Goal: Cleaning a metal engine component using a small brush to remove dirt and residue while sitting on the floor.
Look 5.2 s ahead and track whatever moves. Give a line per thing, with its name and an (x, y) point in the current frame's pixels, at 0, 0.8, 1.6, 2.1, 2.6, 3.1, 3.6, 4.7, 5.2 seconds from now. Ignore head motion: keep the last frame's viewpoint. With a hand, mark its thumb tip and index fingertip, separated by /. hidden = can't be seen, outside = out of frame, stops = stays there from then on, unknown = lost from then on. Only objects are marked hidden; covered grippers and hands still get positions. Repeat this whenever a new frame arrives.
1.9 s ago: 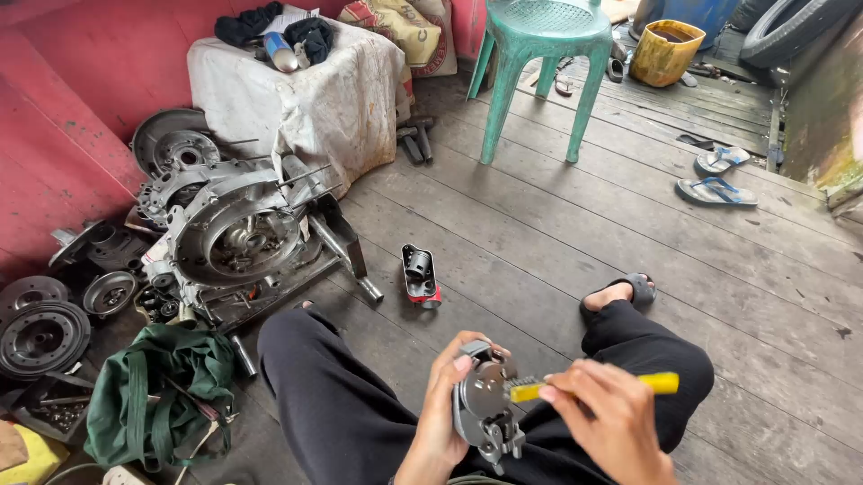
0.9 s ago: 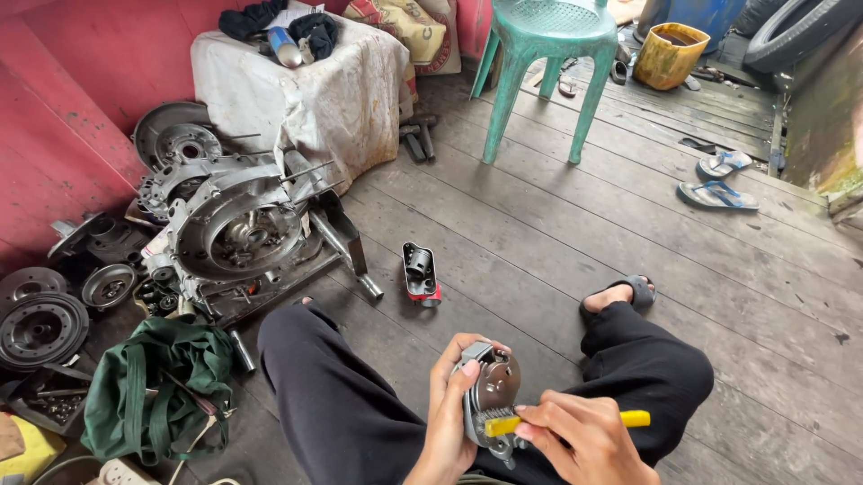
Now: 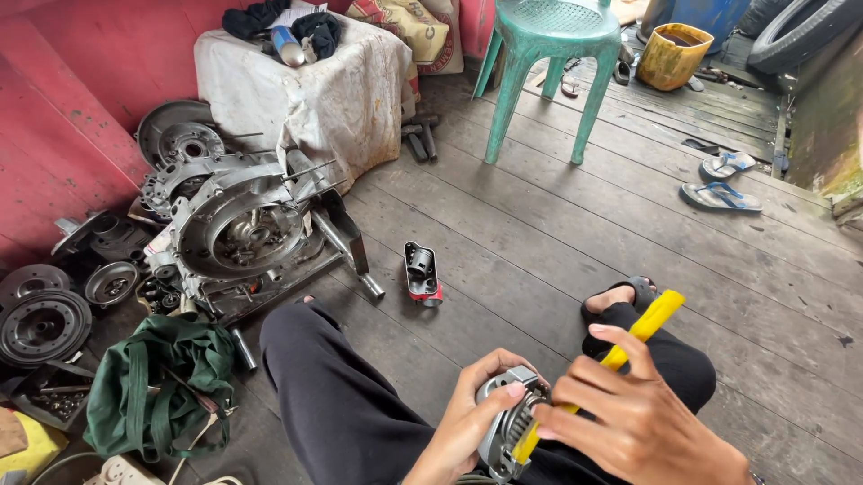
round silver metal engine component: (504, 422) (503, 421) (491, 411) stops
small yellow wire brush: (597, 375) (611, 369) (615, 371) (616, 393) (617, 406) (598, 411) (602, 421) (606, 424) (611, 423)
left hand: (518, 389)/(530, 375) (508, 389)/(523, 365) (482, 375)/(503, 359) (471, 380)/(493, 359) (470, 384)/(495, 364) (476, 388)/(495, 360) (471, 381)/(489, 356) (470, 373)/(489, 352) (478, 380)/(496, 356)
right hand: (548, 421)/(546, 416) (555, 408)/(551, 406) (556, 396)/(562, 390) (564, 401)/(570, 390) (566, 398)/(570, 389) (553, 393)/(561, 387) (553, 405)/(561, 400) (558, 407)/(563, 405) (562, 407)/(567, 405)

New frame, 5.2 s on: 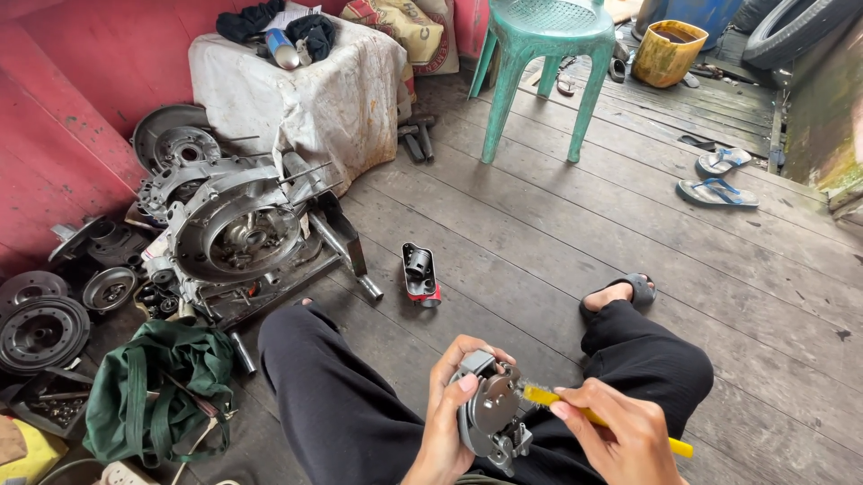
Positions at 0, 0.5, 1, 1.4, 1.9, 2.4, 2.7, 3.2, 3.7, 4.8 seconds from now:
small yellow wire brush: (607, 422) (604, 419) (610, 422) (597, 421) (597, 430) (593, 416) (588, 368) (591, 343) (600, 332) (602, 344)
left hand: (474, 380)/(492, 356) (480, 384)/(499, 359) (484, 387)/(500, 359) (476, 382)/(491, 355) (470, 378)/(486, 352) (466, 373)/(482, 348) (474, 373)/(494, 354) (498, 384)/(514, 366) stops
right hand: (558, 406)/(563, 404) (558, 400)/(567, 396) (565, 404)/(572, 400) (551, 397)/(557, 393) (551, 405)/(556, 402) (545, 391)/(551, 385) (539, 389)/(538, 373) (553, 389)/(548, 392) (558, 377)/(547, 376) (550, 392)/(548, 385)

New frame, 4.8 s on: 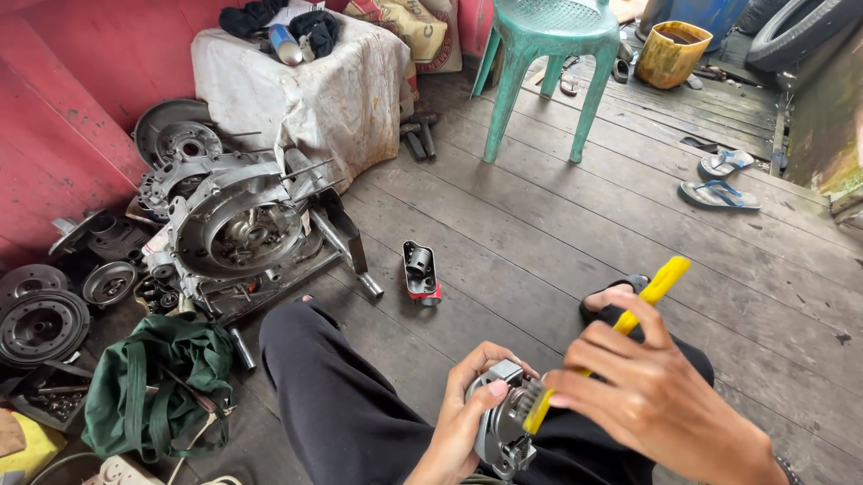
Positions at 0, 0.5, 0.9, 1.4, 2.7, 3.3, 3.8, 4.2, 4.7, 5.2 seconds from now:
round silver metal engine component: (503, 418) (492, 403) (488, 399) (488, 401) (489, 406) (490, 405) (492, 401) (487, 396) stops
small yellow wire brush: (605, 345) (589, 414) (570, 423) (562, 424) (586, 379) (580, 386) (571, 397) (561, 425) (545, 448) (543, 444)
left hand: (503, 387)/(519, 369) (467, 375)/(489, 354) (464, 376)/(479, 349) (466, 376)/(481, 350) (475, 379)/(488, 356) (474, 379)/(487, 355) (476, 379)/(491, 357) (472, 376)/(483, 352) stops
right hand: (553, 391)/(550, 384) (547, 420)/(553, 407) (543, 412)/(548, 412) (533, 415)/(534, 415) (534, 407)/(536, 390) (532, 415)/(535, 398) (525, 424)/(528, 410) (521, 435)/(526, 426) (522, 440)/(528, 445) (521, 437)/(532, 448)

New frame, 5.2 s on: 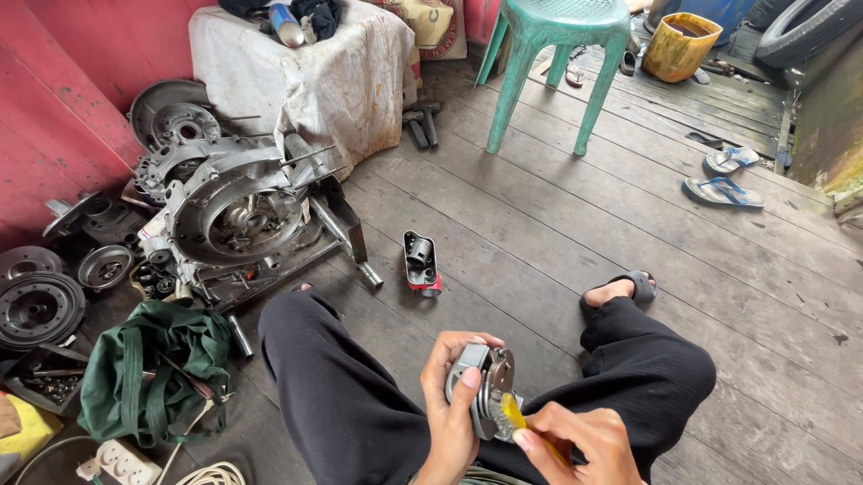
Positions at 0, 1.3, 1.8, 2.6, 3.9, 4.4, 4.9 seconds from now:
round silver metal engine component: (488, 392) (494, 396) (499, 401) (504, 408) stops
small yellow wire brush: (546, 442) (564, 446) (592, 428) (620, 391) (629, 362) (649, 363) (604, 377)
left hand: (475, 372)/(485, 347) (477, 371)/(492, 349) (480, 369)/(496, 350) (491, 371)/(508, 352) (490, 369)/(514, 360) (488, 369)/(515, 360) (497, 373)/(516, 360)
right hand: (524, 434)/(535, 445) (532, 443)/(536, 434) (541, 420)/(544, 408) (559, 404)/(564, 386) (570, 388)/(571, 369) (581, 384)/(590, 369) (542, 404)/(547, 387)

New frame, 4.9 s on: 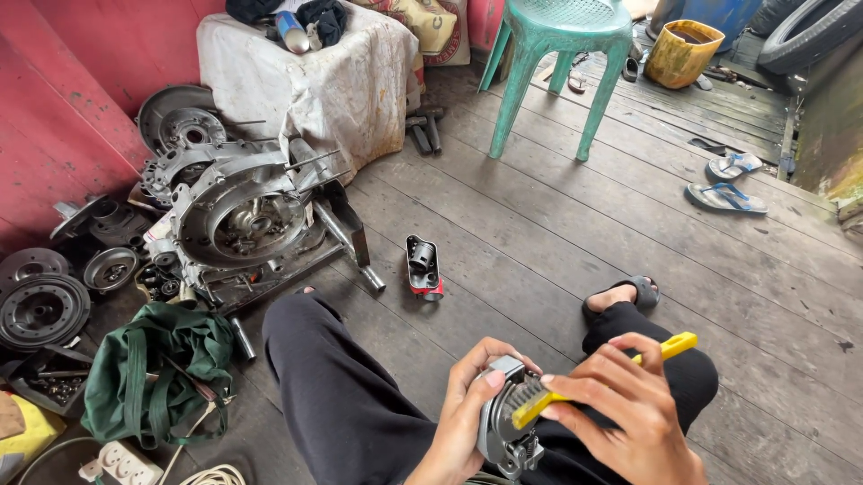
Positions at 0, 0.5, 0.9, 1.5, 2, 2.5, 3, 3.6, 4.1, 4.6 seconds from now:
small yellow wire brush: (605, 379) (608, 378) (623, 370) (621, 374) (610, 387) (584, 394) (598, 393) (597, 395) (613, 398) (580, 420)
left hand: (499, 375)/(518, 362) (501, 376)/(522, 364) (497, 373)/(514, 359) (496, 373)/(514, 360) (492, 366)/(510, 352) (488, 363)/(508, 351) (483, 362)/(504, 352) (478, 362)/(500, 354) (486, 370)/(504, 356) (495, 377)/(511, 360)
right hand: (544, 405)/(549, 388) (547, 408)/(551, 390) (557, 393)/(561, 375) (557, 397)/(561, 378) (546, 416)/(550, 396) (527, 420)/(531, 402) (538, 422)/(545, 400) (543, 424)/(549, 404) (564, 399)/(569, 382) (551, 402)/(561, 404)

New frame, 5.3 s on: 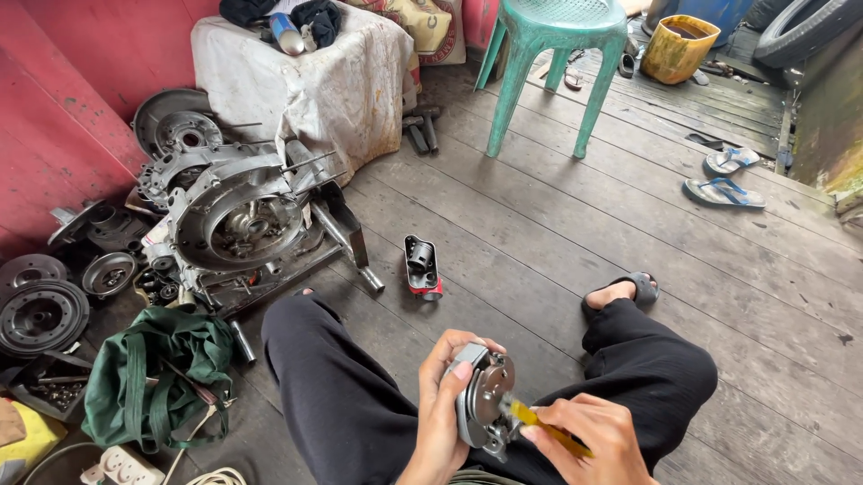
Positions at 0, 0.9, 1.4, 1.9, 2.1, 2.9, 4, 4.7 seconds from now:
small yellow wire brush: (562, 436) (572, 436) (574, 427) (577, 427) (577, 422) (572, 426) (627, 390) (575, 393)
left hand: (467, 368)/(483, 348) (487, 385)/(502, 359) (485, 377)/(500, 357) (473, 370)/(492, 353) (477, 368)/(497, 353) (478, 366)/(497, 352) (474, 360)/(500, 357) (469, 356)/(490, 344)
right hand: (530, 433)/(540, 426) (532, 432)/(549, 431) (536, 419)/(548, 420) (532, 431)/(538, 415) (530, 424)/(538, 411) (521, 444)/(525, 424) (567, 386)/(575, 373) (534, 384)/(541, 376)

